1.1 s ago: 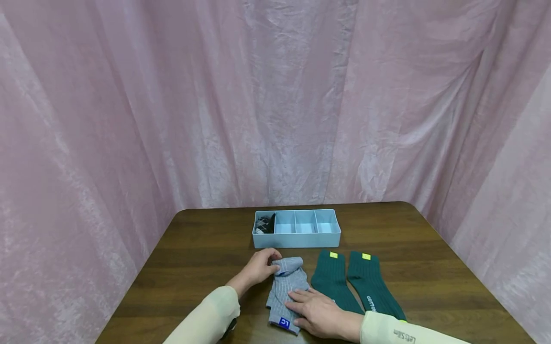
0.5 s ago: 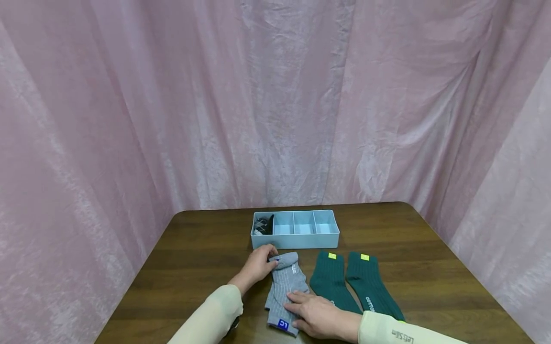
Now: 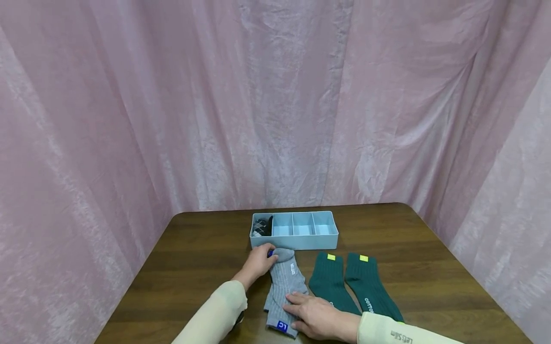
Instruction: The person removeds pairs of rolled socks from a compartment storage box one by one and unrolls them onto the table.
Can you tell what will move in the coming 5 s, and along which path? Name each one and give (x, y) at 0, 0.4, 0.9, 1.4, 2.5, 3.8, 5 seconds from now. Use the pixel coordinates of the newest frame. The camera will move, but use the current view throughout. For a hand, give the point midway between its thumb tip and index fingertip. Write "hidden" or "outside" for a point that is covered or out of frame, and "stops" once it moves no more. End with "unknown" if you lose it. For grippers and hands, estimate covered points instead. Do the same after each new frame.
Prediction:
gray sock with blue trim: (288, 288) (288, 287) (288, 286) (288, 286) (278, 278) (274, 267) (285, 284)
gray sock with blue trim: (268, 301) (268, 301) (268, 301) (268, 301) (270, 299) (281, 282) (286, 331)
left hand: (274, 252) (275, 253) (276, 253) (275, 252) (258, 265) (242, 280) (279, 307)

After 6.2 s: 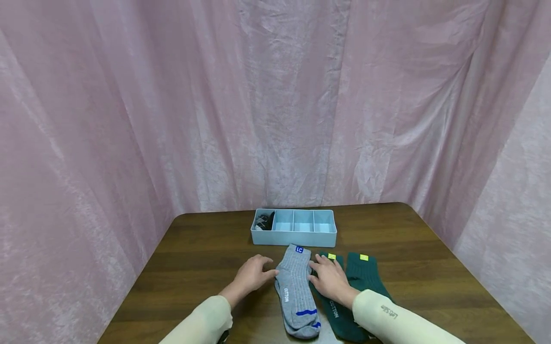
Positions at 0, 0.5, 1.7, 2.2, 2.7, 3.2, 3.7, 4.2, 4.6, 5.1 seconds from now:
gray sock with blue trim: (294, 285) (294, 284) (293, 284) (292, 283) (275, 284) (262, 288) (262, 289) (265, 291) stops
gray sock with blue trim: (303, 331) (303, 331) (303, 331) (303, 331) (300, 295) stops
left hand: (273, 267) (275, 273) (275, 262) (275, 265) (257, 267) (257, 273) (271, 299) stops
right hand: (306, 270) (305, 272) (305, 272) (305, 272) (305, 273) (305, 272) (300, 275) (298, 278) (294, 293) (295, 307)

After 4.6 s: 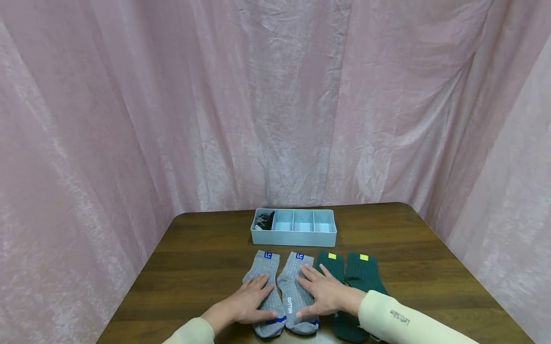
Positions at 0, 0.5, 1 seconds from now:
right hand: (294, 292) (294, 307) (294, 292)

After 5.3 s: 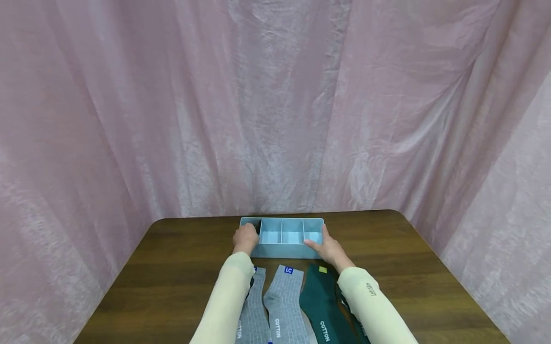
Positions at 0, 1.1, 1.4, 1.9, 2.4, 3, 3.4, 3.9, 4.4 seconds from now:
black argyle sock pair: (257, 227) (272, 222) (280, 227) (264, 238) (231, 268) (202, 320) (202, 325) (203, 322) (203, 320)
left hand: (253, 236) (266, 217) (273, 221) (258, 226) (227, 257) (201, 302) stops
right hand: (313, 231) (281, 219) (277, 220) (267, 226) (235, 258) (211, 298) (213, 311) outside outside

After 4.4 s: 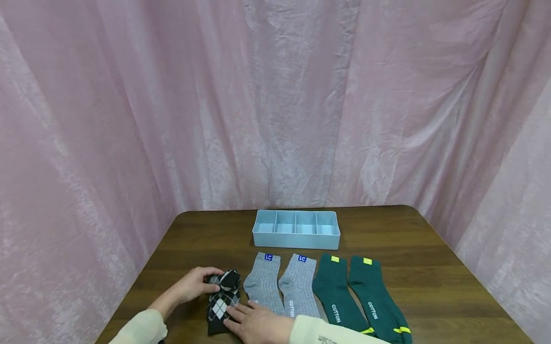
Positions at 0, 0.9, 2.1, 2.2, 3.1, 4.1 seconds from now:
black argyle sock pair: (224, 299) (224, 294) (225, 285) (225, 285) (228, 281) (227, 276)
left hand: (221, 280) (219, 268) (221, 255) (222, 258) (230, 248) (227, 235)
right hand: (228, 338) (222, 335) (220, 331) stops

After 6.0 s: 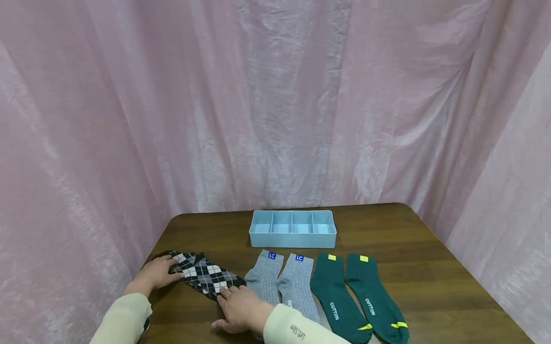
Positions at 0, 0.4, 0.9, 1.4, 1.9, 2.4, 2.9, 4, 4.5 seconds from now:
black argyle sock pair: (201, 273) (198, 272) (199, 273) (197, 272) (194, 280) (203, 292) (212, 294) (228, 291) (226, 292)
left hand: (179, 266) (172, 271) (173, 271) (171, 278) (177, 282) (196, 297) (213, 289) (229, 286) (214, 283)
right hand: (214, 309) (215, 300) (214, 296) (218, 287) (219, 285) unknown

